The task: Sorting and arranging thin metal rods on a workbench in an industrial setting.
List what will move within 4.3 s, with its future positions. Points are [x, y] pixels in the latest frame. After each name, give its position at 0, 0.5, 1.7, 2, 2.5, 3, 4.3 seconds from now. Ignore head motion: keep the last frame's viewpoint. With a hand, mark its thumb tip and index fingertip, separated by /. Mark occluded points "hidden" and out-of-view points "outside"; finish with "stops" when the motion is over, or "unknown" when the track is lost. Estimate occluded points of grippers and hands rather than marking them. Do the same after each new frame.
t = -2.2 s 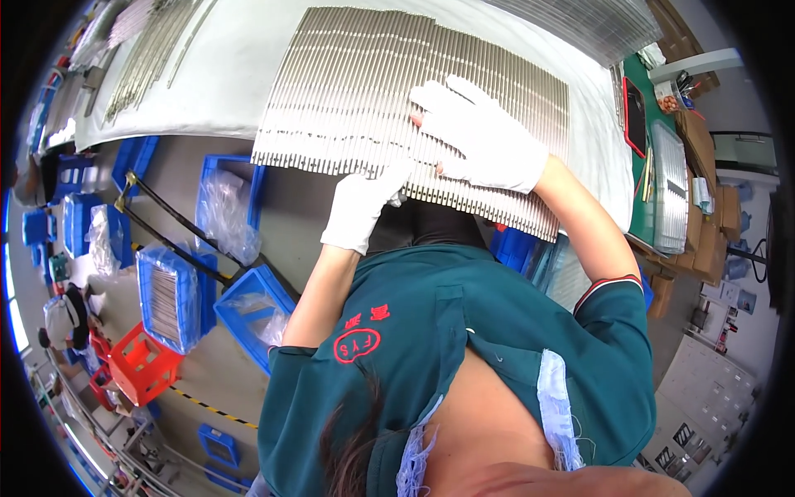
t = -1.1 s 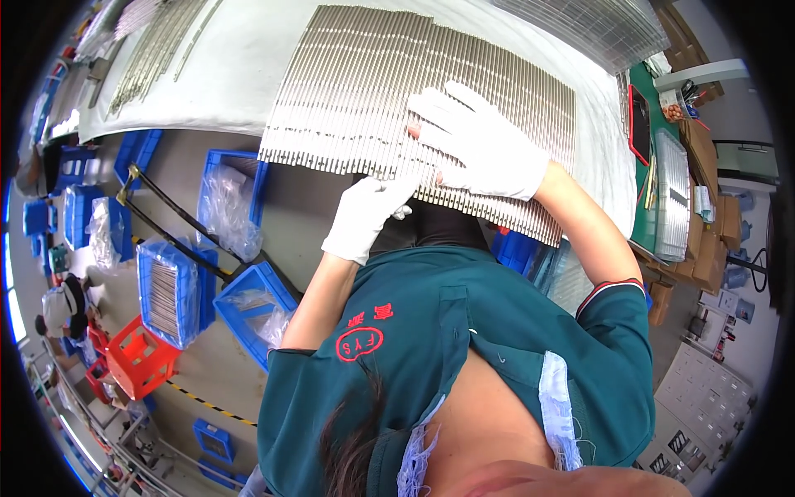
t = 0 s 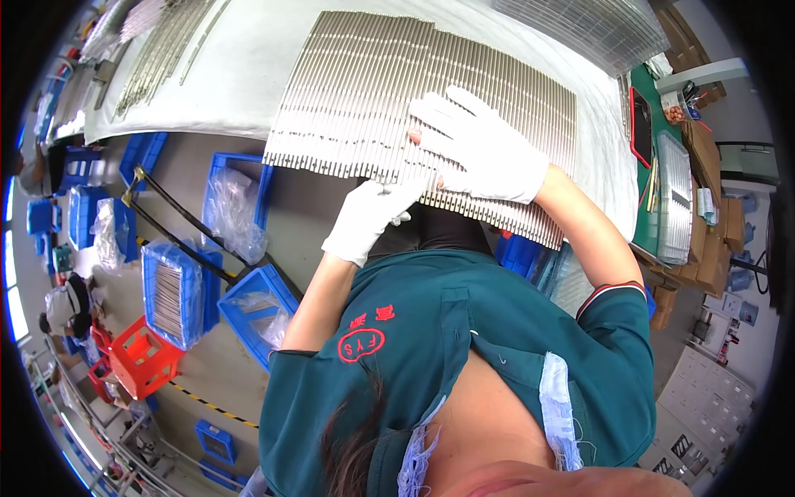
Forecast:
left hand: [415, 186]/[412, 198] [418, 188]/[419, 201] [402, 172]/[397, 192] [399, 180]/[393, 199] [380, 180]/[401, 206] [395, 173]/[391, 192] [389, 183]/[388, 197]
right hand: [442, 181]/[417, 131] [440, 182]/[418, 130] [439, 181]/[417, 133] [440, 180]/[418, 132] [440, 181]/[417, 132] [439, 180]/[415, 137] [423, 180]/[401, 135]

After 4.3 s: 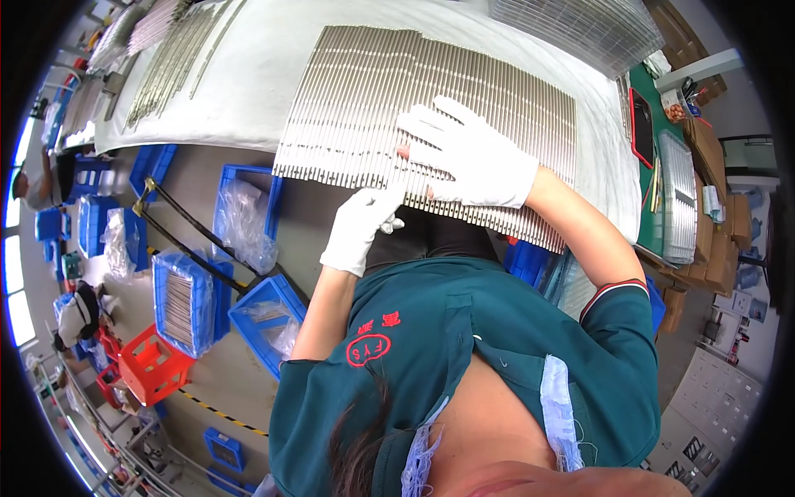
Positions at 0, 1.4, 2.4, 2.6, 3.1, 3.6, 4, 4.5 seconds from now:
left hand: [396, 192]/[395, 205] [408, 187]/[407, 196] [393, 178]/[392, 194] [391, 182]/[391, 198] [386, 175]/[389, 179] [387, 185]/[390, 190] [379, 175]/[383, 179] [381, 180]/[375, 200]

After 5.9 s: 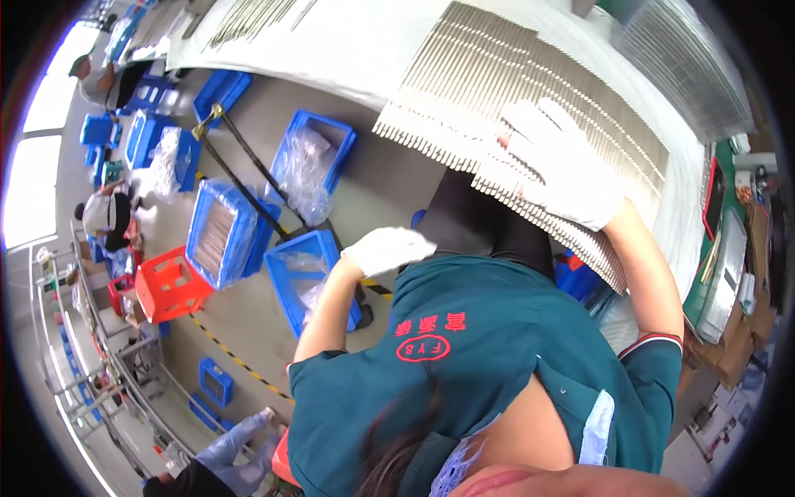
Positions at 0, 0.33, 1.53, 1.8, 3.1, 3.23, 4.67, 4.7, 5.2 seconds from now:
left hand: [422, 256]/[428, 252] [468, 169]/[472, 179] [469, 171]/[465, 174] [473, 173]/[464, 180] [464, 156]/[450, 176] [464, 153]/[453, 174] [467, 179]/[467, 201] [461, 174]/[461, 195] [461, 158]/[446, 175]
right hand: [525, 188]/[510, 137] [515, 191]/[502, 135] [514, 188]/[502, 133] [515, 188]/[503, 132] [499, 172]/[489, 114] [497, 171]/[488, 114] [535, 207]/[531, 147] [533, 206]/[530, 145] [496, 169]/[485, 115]

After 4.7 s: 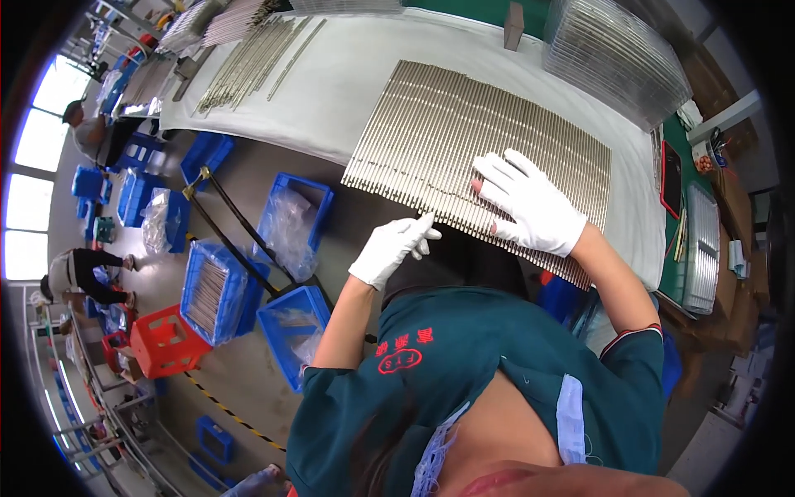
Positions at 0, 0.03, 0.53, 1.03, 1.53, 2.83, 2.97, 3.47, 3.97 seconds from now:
left hand: [429, 216]/[433, 237] [423, 212]/[428, 232] [422, 199]/[412, 216] [415, 205]/[411, 219] [418, 207]/[417, 217] [398, 191]/[410, 212] [409, 190]/[414, 205] [414, 196]/[417, 201] [410, 195]/[410, 203]
right hand: [490, 229]/[481, 179] [488, 228]/[479, 177] [452, 203]/[437, 158] [453, 207]/[434, 165] [453, 209]/[436, 167] [447, 201]/[429, 156] stops

